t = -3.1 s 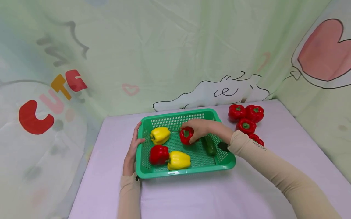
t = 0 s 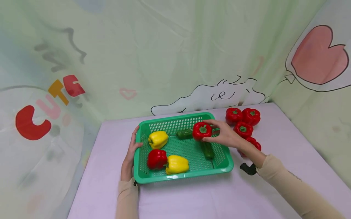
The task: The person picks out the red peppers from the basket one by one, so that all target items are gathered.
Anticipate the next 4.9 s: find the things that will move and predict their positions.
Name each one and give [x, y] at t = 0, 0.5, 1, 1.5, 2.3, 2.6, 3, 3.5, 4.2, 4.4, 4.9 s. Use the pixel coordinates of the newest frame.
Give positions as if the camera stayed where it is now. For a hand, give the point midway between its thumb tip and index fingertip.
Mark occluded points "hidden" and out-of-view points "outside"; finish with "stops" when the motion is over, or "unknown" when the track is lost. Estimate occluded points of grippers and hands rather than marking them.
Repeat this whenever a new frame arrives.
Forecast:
red bell pepper: [202, 131] [204, 129] [206, 125] [208, 125] [218, 123] [228, 119] [253, 113] [264, 116] [266, 122] [266, 123] [266, 127]
right hand: [212, 130] [214, 126] [216, 124] [218, 125] [228, 121] [239, 117] [264, 110] [274, 113] [275, 119] [276, 120] [276, 124]

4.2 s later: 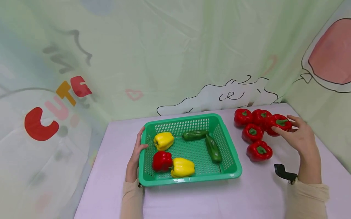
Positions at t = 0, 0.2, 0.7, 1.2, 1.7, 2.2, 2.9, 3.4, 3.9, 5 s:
red bell pepper: [278, 125] [278, 127] [278, 130] [276, 132] stops
right hand: [289, 122] [290, 123] [289, 127] [288, 129] [286, 131] [286, 129] [280, 121] [225, 129] [189, 148] [168, 161]

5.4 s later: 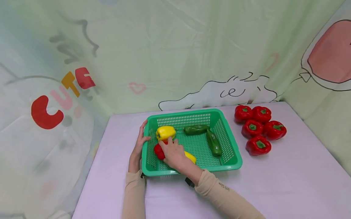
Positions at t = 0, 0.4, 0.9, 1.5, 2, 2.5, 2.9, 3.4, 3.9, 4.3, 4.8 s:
red bell pepper: [161, 151] [164, 145] [168, 140] [172, 137] [183, 132] [196, 131] [208, 129] [226, 125] [244, 127] [261, 130] [273, 135]
right hand: [169, 151] [173, 147] [176, 141] [182, 138] [192, 133] [205, 133] [218, 131] [237, 129] [256, 129] [272, 134] [283, 138]

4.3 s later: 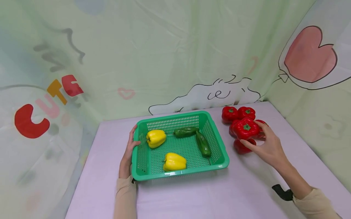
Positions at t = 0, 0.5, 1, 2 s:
red bell pepper: [246, 129] [256, 133] [268, 135] [272, 145]
right hand: [256, 132] [265, 135] [278, 137] [281, 147]

